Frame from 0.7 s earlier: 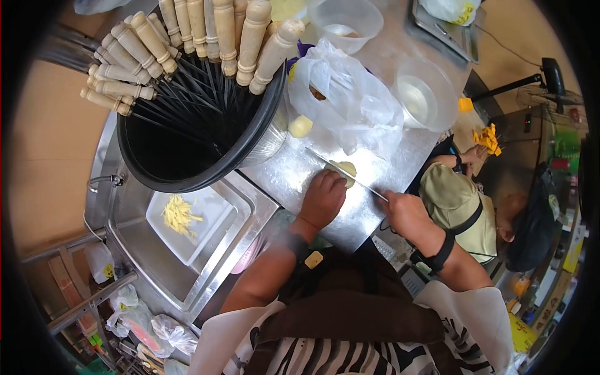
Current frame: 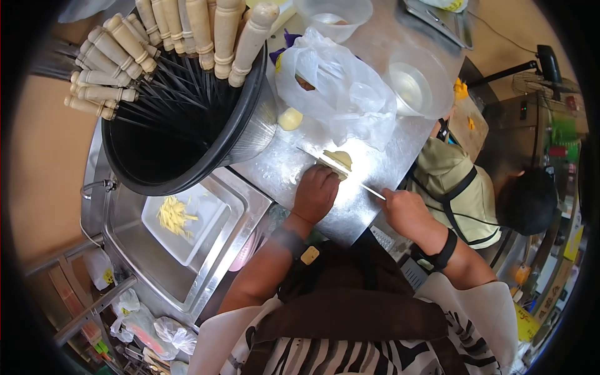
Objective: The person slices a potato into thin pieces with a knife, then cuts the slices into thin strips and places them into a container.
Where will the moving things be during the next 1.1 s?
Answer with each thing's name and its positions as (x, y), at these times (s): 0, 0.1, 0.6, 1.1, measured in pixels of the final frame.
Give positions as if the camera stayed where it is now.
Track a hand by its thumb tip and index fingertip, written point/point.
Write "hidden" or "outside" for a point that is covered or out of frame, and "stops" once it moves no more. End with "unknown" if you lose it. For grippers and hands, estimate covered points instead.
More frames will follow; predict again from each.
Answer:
right hand: (378, 202)/(386, 201) (369, 195)/(375, 195) (366, 196)/(370, 193) (371, 203)/(377, 203)

